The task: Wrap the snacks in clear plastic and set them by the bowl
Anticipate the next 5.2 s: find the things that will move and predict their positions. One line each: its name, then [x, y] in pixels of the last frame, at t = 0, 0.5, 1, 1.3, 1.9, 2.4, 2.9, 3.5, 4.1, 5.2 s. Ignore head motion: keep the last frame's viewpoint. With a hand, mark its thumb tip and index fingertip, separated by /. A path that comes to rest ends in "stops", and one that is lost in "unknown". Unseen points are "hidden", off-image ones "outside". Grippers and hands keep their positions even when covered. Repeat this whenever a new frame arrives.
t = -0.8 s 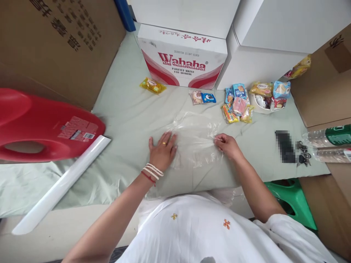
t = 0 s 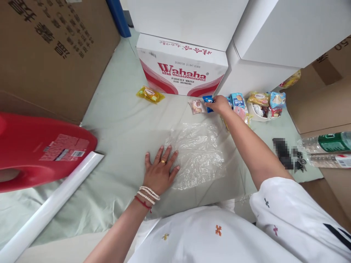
clear plastic sheet: [197, 155] [197, 155] [197, 155] [197, 155] [194, 143] [189, 143] [188, 144] [190, 145] [182, 145] [183, 149]
blue snack packet: [208, 103] [202, 111] [190, 153] [194, 151] [194, 151] [196, 146] [193, 151] [198, 152] [196, 155] [190, 150]
pink and brown snack packet: [196, 107] [196, 107] [196, 107] [196, 107] [194, 132] [192, 151] hidden hidden hidden hidden
left hand: [177, 165]/[178, 152] [178, 165]/[178, 151] [174, 169]/[176, 155] [169, 188]/[180, 172] [168, 150]/[166, 151] [166, 142]/[165, 148] [150, 138]/[153, 138] [195, 155]/[198, 150] [192, 156]/[196, 154] [155, 151]/[154, 141]
right hand: [205, 104]/[210, 103] [199, 118]/[201, 107] [193, 161]/[184, 144] [211, 180]/[206, 165] [212, 146]/[210, 148] [200, 142]/[199, 137] [194, 143]/[192, 147] [203, 131]/[207, 124] [198, 153]/[191, 149] [198, 162]/[184, 156]

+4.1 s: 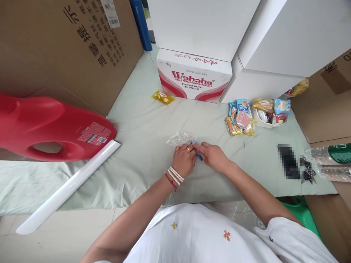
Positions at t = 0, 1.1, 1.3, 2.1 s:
clear plastic sheet: [186, 142] [187, 147] [190, 148] [191, 149]
blue snack packet: [198, 153] [193, 148] stops
left hand: [194, 153]/[198, 151] [162, 145]/[162, 136] [175, 141]/[180, 135] [182, 147]/[177, 147]
right hand: [199, 150]/[194, 146] [200, 159]/[187, 152] [200, 159]/[188, 153] [200, 158]/[189, 155]

